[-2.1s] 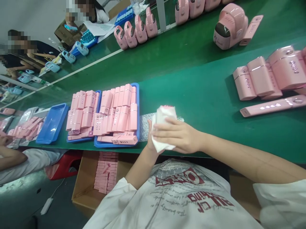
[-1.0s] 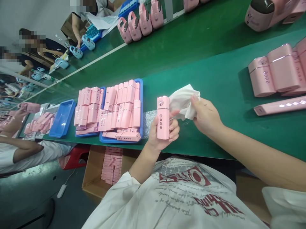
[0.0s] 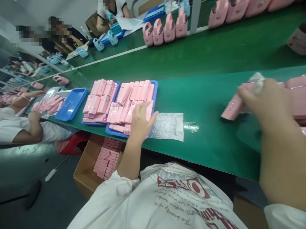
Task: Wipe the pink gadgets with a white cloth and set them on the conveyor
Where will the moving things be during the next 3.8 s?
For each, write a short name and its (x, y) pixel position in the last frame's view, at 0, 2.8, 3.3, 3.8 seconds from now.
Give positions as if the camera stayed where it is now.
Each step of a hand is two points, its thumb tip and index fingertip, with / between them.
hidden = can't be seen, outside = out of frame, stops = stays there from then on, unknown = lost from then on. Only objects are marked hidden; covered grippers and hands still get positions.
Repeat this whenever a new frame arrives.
pink stick microphone: (235, 105) (247, 99) stops
pink stick microphone: hidden hidden (264, 29) (249, 39)
left hand: (156, 112)/(152, 103) (192, 131)/(191, 126) (191, 134)/(191, 129) (183, 124)/(188, 124)
right hand: (234, 90)/(246, 90) (291, 105)/(298, 110) (262, 42)/(275, 41) (250, 41)/(251, 54)

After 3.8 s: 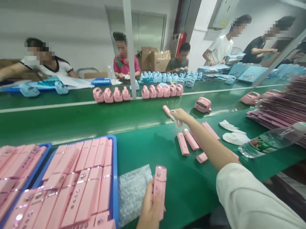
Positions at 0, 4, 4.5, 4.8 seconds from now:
white cloth: hidden (165, 151) (154, 192) (155, 175)
pink stick microphone: (159, 188) (150, 179) (151, 181) (155, 193)
pink stick microphone: (168, 112) (193, 112) stops
left hand: (159, 185)/(159, 179) (148, 176)/(154, 181) (126, 183)/(154, 174) (128, 186)/(154, 179)
right hand: (169, 113)/(172, 118) (167, 148)/(161, 149) (159, 200)/(145, 198) (161, 186)/(151, 182)

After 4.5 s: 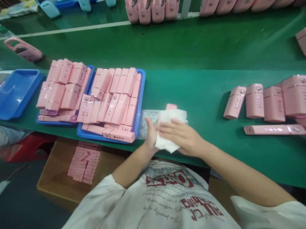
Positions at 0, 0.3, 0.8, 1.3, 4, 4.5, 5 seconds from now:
white cloth: (170, 129) (176, 117) (193, 108) (268, 91) hidden hidden hidden
pink stick microphone: (170, 121) (170, 131) (174, 125) (166, 128) (171, 127) stops
left hand: (145, 114)/(174, 117) (145, 115)/(173, 120) (169, 121)/(177, 124) (168, 120)/(171, 129) (176, 119)/(173, 129) (177, 120)/(175, 127) (175, 120)/(174, 126)
right hand: (172, 136)/(159, 130) (179, 129)/(169, 120) (195, 101)/(189, 101) outside/(299, 79) unknown

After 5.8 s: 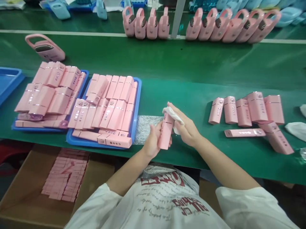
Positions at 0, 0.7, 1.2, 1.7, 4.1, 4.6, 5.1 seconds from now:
white cloth: (174, 118) (165, 130) (185, 112) (169, 128) (181, 114) (228, 101) (207, 106)
pink stick microphone: (166, 130) (167, 130) (167, 130) (167, 126) (165, 125) (182, 121) (203, 115)
left hand: (150, 123)/(171, 123) (140, 121)/(167, 125) (174, 135)/(167, 128) (154, 119)/(171, 130) (168, 125)/(170, 122) unknown
right hand: (175, 122)/(165, 116) (165, 146)/(154, 134) (195, 107)/(185, 105) (165, 146)/(154, 132) (187, 107)/(183, 113) (252, 100)/(242, 95) (214, 99)/(215, 97)

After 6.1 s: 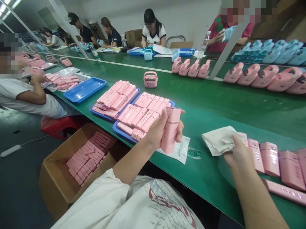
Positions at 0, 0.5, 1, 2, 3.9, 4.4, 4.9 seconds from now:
white cloth: (221, 140) (227, 137) (210, 132) (199, 141) (216, 140) (198, 142) (220, 139)
pink stick microphone: (170, 130) (193, 143) (189, 151) (188, 140) (183, 146) (180, 152) (178, 146)
left hand: (166, 107)/(185, 113) (197, 128)/(204, 138) (177, 125)/(204, 138) (189, 137)/(196, 140) (184, 135)/(200, 141) (184, 139)/(195, 145) (178, 135)/(186, 144)
right hand: (231, 136)/(229, 132) (244, 136)/(237, 132) (198, 148)/(194, 134) (194, 156)/(186, 145) (225, 138)/(209, 134) (195, 150)/(186, 142) (231, 131)/(217, 131)

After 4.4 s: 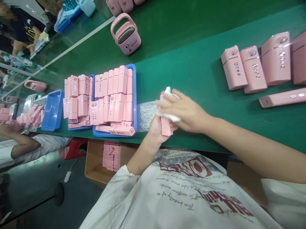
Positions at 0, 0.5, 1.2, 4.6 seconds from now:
white cloth: (168, 106) (194, 84) hidden hidden
pink stick microphone: (166, 120) (148, 119) (141, 121) (206, 104)
pink speaker with handle: (126, 35) (126, 35) (126, 39) (156, 114)
left hand: (161, 107)/(171, 108) (151, 108)/(159, 115) (151, 117)/(157, 114) (130, 116)/(154, 105)
right hand: (169, 118)/(156, 114) (202, 66)/(189, 74) (127, 28)/(129, 23) unknown

